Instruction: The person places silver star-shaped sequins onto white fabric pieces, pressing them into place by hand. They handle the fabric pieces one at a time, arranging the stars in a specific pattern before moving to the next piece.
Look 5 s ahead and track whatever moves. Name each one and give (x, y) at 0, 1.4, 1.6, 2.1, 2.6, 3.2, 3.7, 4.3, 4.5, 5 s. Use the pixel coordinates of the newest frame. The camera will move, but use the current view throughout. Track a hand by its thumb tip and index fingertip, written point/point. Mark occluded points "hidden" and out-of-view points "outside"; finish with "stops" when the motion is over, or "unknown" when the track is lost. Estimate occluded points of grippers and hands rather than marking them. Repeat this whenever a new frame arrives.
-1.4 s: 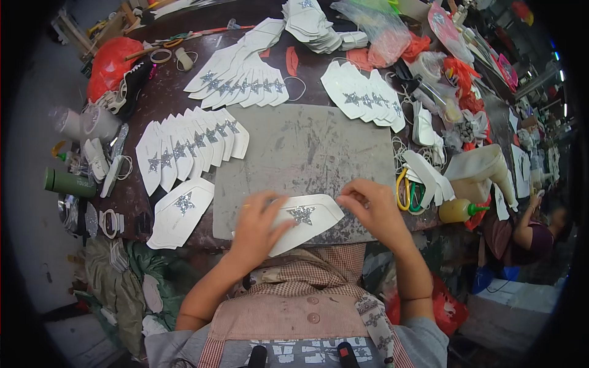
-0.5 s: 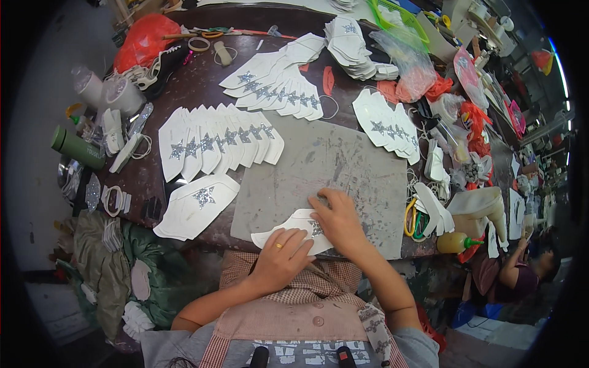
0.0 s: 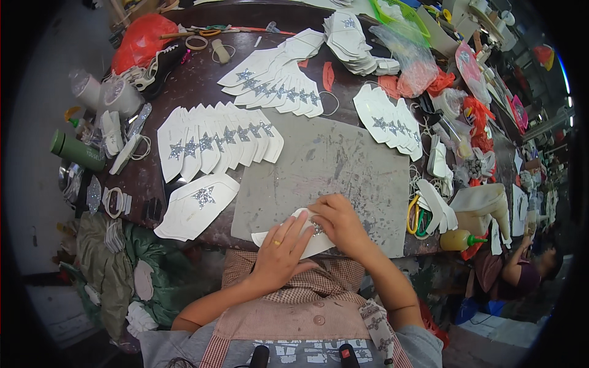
white fabric panel with silver star: (298, 234) (307, 231) (306, 232) (302, 235) (207, 215) (193, 211) stops
white fabric panel with silver star: (372, 113) (372, 113) (372, 113) (372, 113) (372, 113) (371, 111) (303, 235) stops
white angled trim strip: (313, 213) (320, 211) (318, 211) (311, 213) (224, 189) (200, 189) stops
white angled trim strip: hidden hidden hidden hidden (425, 190) (403, 221) (379, 223) (326, 223) (327, 222) (334, 224)
left hand: (312, 265)/(310, 229) (318, 273)/(314, 218) (319, 271)/(311, 216) (292, 240)/(279, 202) (186, 226)/(165, 186) (363, 136)/(373, 123) (334, 261)/(355, 236) (310, 267)/(308, 235) stops
right hand: (317, 219)/(314, 209) (329, 211)/(331, 207) (328, 210)/(329, 208) (326, 239)/(328, 219) (425, 197)/(428, 189) (414, 213)/(417, 209) (386, 207)/(381, 208) (317, 213)/(319, 215) (318, 214)/(321, 214) (343, 220)/(345, 220)

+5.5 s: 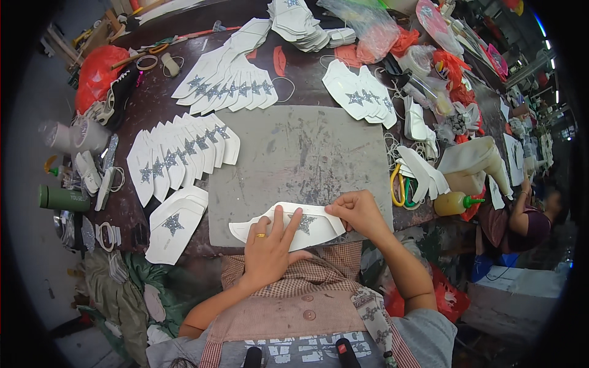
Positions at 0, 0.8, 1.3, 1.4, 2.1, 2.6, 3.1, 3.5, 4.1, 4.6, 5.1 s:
white fabric panel with silver star: (289, 228) (286, 229) (292, 227) (237, 226) (181, 224) stops
white fabric panel with silver star: (346, 89) (346, 89) (346, 89) (346, 89) (346, 89) (344, 85) (292, 220) (290, 219) (284, 224) stops
white angled trim strip: (314, 210) (309, 208) (307, 203) (252, 198) (190, 197) stops
white angled trim strip: hidden hidden hidden hidden hidden hidden hidden (408, 158) (295, 202) (300, 205) (303, 206)
left hand: (307, 257)/(298, 212) (324, 262)/(328, 220) (272, 231)/(266, 206) (225, 235)/(218, 216) (151, 215)/(125, 204) (284, 217)/(277, 194) (294, 242)/(303, 218) (295, 246)/(295, 209) (297, 253)/(283, 222) (300, 254)/(286, 222) (304, 257)/(285, 222)
right hand: (329, 209)/(332, 213) (340, 229)/(344, 227) (332, 204)/(335, 203) (353, 189)/(354, 189) (337, 198)/(337, 197) (333, 109)/(348, 98) (328, 232)/(322, 217) (403, 165)/(408, 159) (291, 200)/(294, 201) (293, 201)/(295, 204) (296, 201)/(299, 202)

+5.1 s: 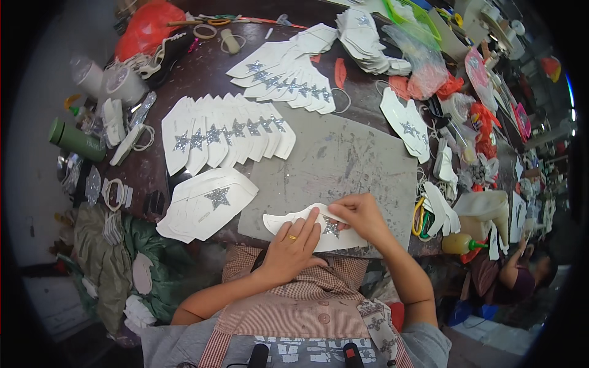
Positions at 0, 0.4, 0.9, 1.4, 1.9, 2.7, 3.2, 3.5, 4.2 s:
white fabric panel with silver star: (316, 229) (317, 228) (317, 228) (311, 228) (317, 229) (210, 206) stops
white fabric panel with silver star: (399, 120) (399, 120) (399, 120) (399, 120) (399, 120) (405, 111) (371, 153) (361, 124) (310, 229)
white fabric panel with silver star: hidden hidden hidden hidden hidden (408, 115) (366, 159) stops
white fabric panel with silver star: hidden hidden hidden hidden hidden (401, 116) (385, 156) (377, 149) (377, 149)
white angled trim strip: (335, 214) (343, 214) (339, 214) (336, 215) (338, 214) (225, 182) stops
left hand: (323, 263)/(315, 226) (322, 265)/(317, 220) (342, 273)/(349, 225) (340, 273)/(355, 231) (297, 229)/(295, 196) (287, 212)/(286, 178) (356, 187)/(359, 158) (341, 152)/(355, 139) (302, 257)/(318, 244)
right hand: (331, 209)/(330, 210) (359, 215)/(362, 223) (353, 219)/(360, 222) (360, 240)/(363, 237) (387, 216)/(389, 208) (413, 131)/(431, 108) (400, 169)/(413, 152) (420, 181)/(426, 171) (433, 201)/(439, 194)

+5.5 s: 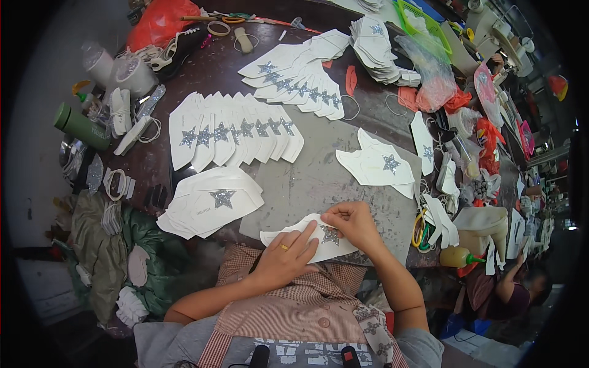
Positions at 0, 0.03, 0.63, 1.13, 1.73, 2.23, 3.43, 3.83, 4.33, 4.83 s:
white fabric panel with silver star: (313, 239) (313, 239) (315, 237) (312, 236) (308, 236) (318, 236) (215, 207) stops
white fabric panel with silver star: (375, 167) (375, 167) (375, 167) (375, 167) (375, 167) (375, 167) (349, 214) (319, 242) stops
white angled trim strip: (331, 224) (331, 225) (339, 221) (337, 220) (331, 218) (336, 219) (230, 186) stops
white angled trim strip: hidden hidden hidden hidden hidden hidden (398, 238) (336, 226) (335, 226) (346, 227)
left hand: (312, 271)/(313, 242) (312, 271)/(313, 242) (318, 281)/(308, 241) (342, 276)/(349, 231) (338, 272)/(354, 232) (308, 246)/(304, 209) (328, 242)/(345, 236) (316, 276)/(320, 244) stops
right hand: (324, 217)/(326, 220) (324, 217)/(326, 220) (355, 220)/(357, 225) (353, 226)/(360, 227) (360, 244)/(364, 241) (407, 216)/(419, 202) (419, 221)/(411, 221) (333, 219)/(333, 219) (327, 219)/(329, 218) (348, 224)/(350, 222)

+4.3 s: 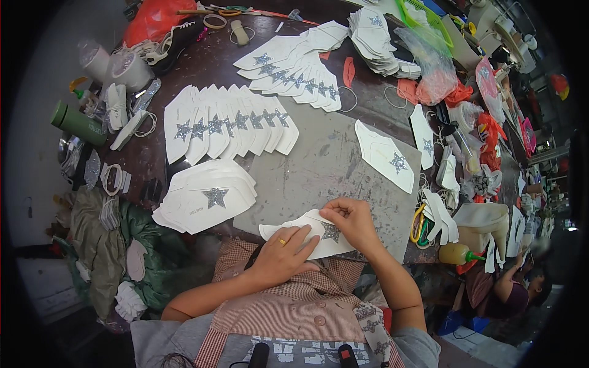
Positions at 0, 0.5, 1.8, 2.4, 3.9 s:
white fabric panel with silver star: (311, 235) (312, 236) (307, 233) (269, 221) (206, 198)
white fabric panel with silver star: (386, 156) (386, 156) (386, 156) (386, 156) (312, 238)
white angled trim strip: (331, 220) (342, 221) (334, 218) (291, 197) (222, 176)
white angled trim strip: hidden hidden hidden (432, 201) (358, 214)
left hand: (314, 270)/(317, 238) (315, 271)/(315, 237) (338, 276)/(352, 232) (231, 221)/(211, 176) (293, 242)/(299, 222)
right hand: (322, 213)/(325, 212) (344, 218)/(347, 216) (358, 242)/(364, 238) (431, 207)/(438, 202) (370, 220)/(365, 216)

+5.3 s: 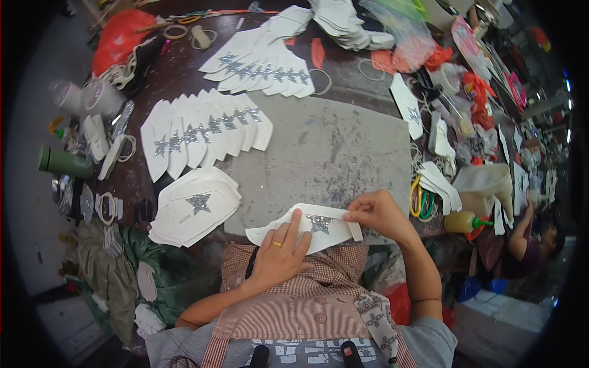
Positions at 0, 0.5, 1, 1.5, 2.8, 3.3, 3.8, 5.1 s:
white fabric panel with silver star: (304, 231) (303, 227) (297, 228) (305, 226) (190, 208) stops
white fabric panel with silver star: (407, 107) (407, 107) (407, 107) (407, 107) (322, 186) (311, 191) (307, 218) (311, 228)
white angled trim strip: (331, 213) (326, 210) (323, 208) (327, 208) (200, 184) stops
white angled trim strip: hidden hidden hidden hidden hidden (428, 173) (429, 172) (321, 208)
white angled trim strip: hidden hidden hidden hidden hidden hidden (426, 175) (386, 165)
left hand: (306, 267)/(306, 234) (322, 262)/(311, 214) (336, 265)/(347, 222) (296, 231)/(291, 202) (325, 230)/(333, 195) (317, 228)/(311, 218) (301, 256)/(310, 245) (311, 267)/(302, 229)
right hand: (346, 215)/(350, 214) (342, 211)/(348, 210) (354, 228)/(359, 227) (378, 202)/(378, 192) (376, 202)/(380, 188) (426, 185)/(430, 181) (432, 179)/(439, 172) (314, 205)/(316, 206)

